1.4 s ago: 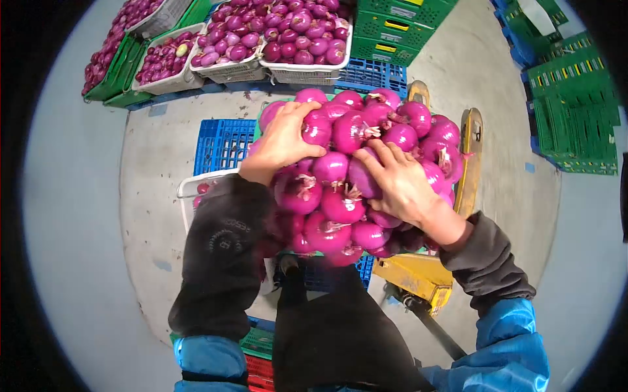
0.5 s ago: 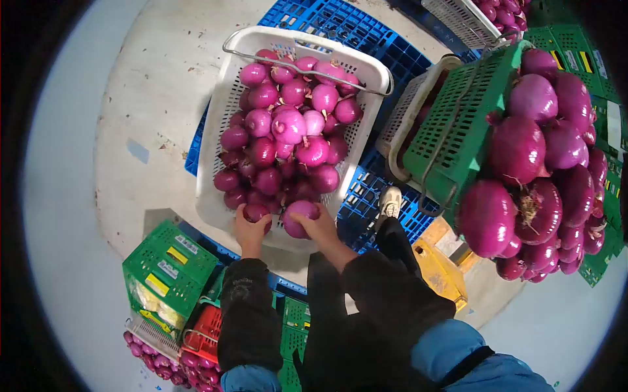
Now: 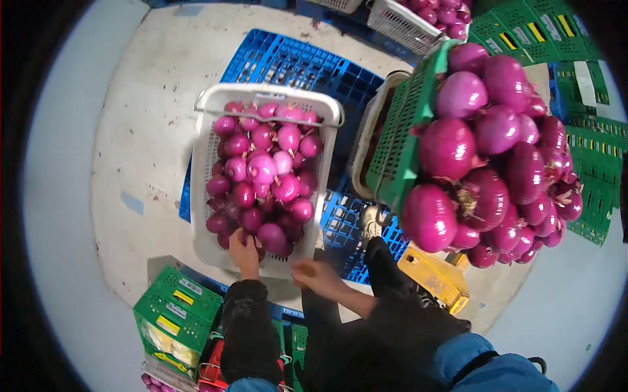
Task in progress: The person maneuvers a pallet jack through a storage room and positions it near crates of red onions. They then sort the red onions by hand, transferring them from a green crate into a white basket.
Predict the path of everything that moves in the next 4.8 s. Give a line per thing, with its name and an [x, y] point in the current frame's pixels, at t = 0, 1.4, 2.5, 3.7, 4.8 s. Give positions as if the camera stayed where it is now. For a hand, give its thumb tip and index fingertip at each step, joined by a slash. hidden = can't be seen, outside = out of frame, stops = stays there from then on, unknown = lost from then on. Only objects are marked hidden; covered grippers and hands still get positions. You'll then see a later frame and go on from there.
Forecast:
purple onion: hidden [550, 131] [241, 162] hidden hidden
red onion: hidden [583, 197] [293, 170] hidden [263, 165]
purple onion: [560, 165] [560, 165] hidden [560, 166] [244, 184]
purple onion: hidden hidden hidden [577, 226] [289, 195]
left hand: [251, 238]/[241, 229] [538, 204]/[562, 152] [252, 160]/[226, 158] [556, 191]/[569, 154] [247, 184]/[233, 177]
right hand: [294, 276]/[293, 267] [568, 204]/[588, 187] [307, 156]/[298, 162] [570, 241]/[586, 214] [286, 193]/[297, 178]

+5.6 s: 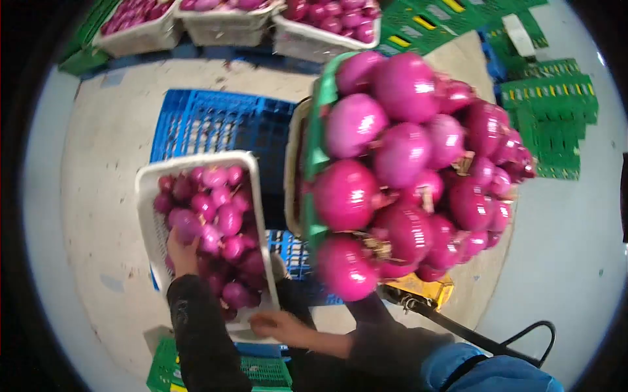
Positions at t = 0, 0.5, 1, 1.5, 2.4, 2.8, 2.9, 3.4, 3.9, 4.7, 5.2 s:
dark red onion: [461, 96] [461, 96] [429, 88] [422, 87] [327, 356] [256, 352] [256, 350] [266, 350] [467, 310] [528, 206] [496, 192]
large magenta onion: [494, 127] [494, 127] [487, 128] [503, 124] [466, 206] stops
flat red onion: [520, 163] [520, 163] [520, 163] [520, 163] [520, 163] [520, 163] [520, 163] [518, 158] [511, 160] [479, 131] [479, 131]
left hand: [199, 237]/[179, 222] [376, 119]/[347, 70] [432, 114]/[434, 55] [433, 113]/[430, 56] [294, 382]/[308, 313] [229, 362]/[235, 331] [224, 356]/[230, 328] [240, 358]/[243, 328] [460, 345]/[423, 260] [524, 231]/[516, 168] [485, 223]/[506, 170]
right hand: [255, 329]/[250, 321] [539, 200]/[549, 171] [493, 156]/[505, 102] [512, 155]/[523, 102] [485, 232]/[473, 186] [488, 240]/[477, 185] [501, 212]/[505, 161] [524, 168]/[538, 141] [522, 179]/[535, 147] [544, 153]/[546, 135] [537, 161]/[543, 137]

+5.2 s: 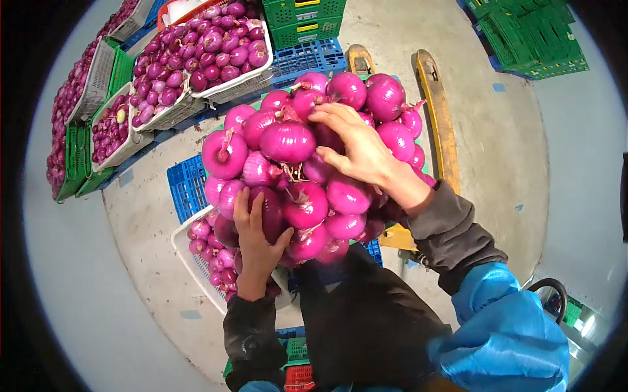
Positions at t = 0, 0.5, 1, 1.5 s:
left hand: [285, 230]/[261, 195] [279, 228]/[267, 190] [306, 162]/[297, 124] [346, 188]/[337, 159]
right hand: [325, 147]/[317, 118] [397, 230]/[390, 224] [391, 306]/[387, 298] [454, 304]/[454, 306]

